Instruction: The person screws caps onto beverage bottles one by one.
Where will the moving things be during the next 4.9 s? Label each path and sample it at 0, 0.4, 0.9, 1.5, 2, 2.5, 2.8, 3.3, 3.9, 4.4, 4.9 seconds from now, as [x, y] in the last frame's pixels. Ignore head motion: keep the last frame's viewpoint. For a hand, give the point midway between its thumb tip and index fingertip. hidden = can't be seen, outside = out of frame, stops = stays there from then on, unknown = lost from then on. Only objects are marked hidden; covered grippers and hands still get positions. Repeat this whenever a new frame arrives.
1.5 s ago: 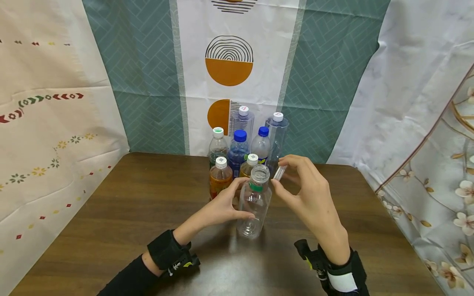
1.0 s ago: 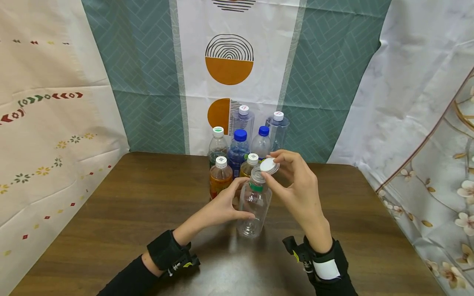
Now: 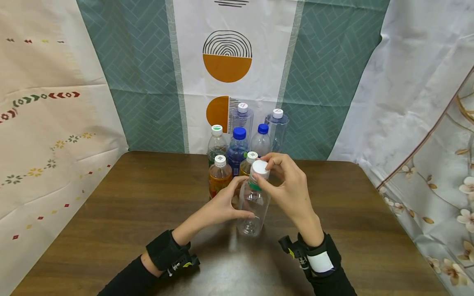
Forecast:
right hand: [260, 173] [259, 173] [264, 175] [255, 175] [256, 174] [257, 176] [258, 175] [254, 174] [256, 176] [253, 176] [251, 176]

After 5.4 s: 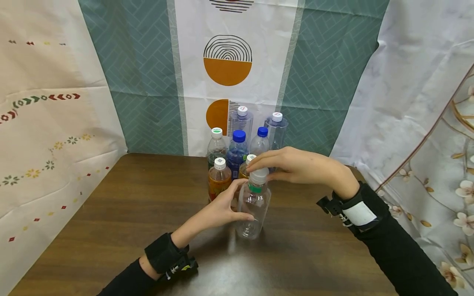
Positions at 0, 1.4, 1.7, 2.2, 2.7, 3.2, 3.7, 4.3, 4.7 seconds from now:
clear empty plastic bottle with green neck label: [253, 207] [253, 207] [253, 208] [253, 209] [253, 209] [252, 212] [187, 197] [169, 139] [192, 132]
wide white bottle cap: [258, 174] [259, 175] [259, 176] [260, 174] [259, 174] [259, 179] [178, 154] [163, 105] [184, 100]
left hand: [248, 197] [249, 198] [249, 198] [249, 198] [249, 198] [246, 203] [180, 189] [161, 131] [186, 125]
right hand: [256, 176] [256, 176] [258, 177] [276, 186] [274, 208] [273, 211] [275, 209] [277, 208] [279, 208]

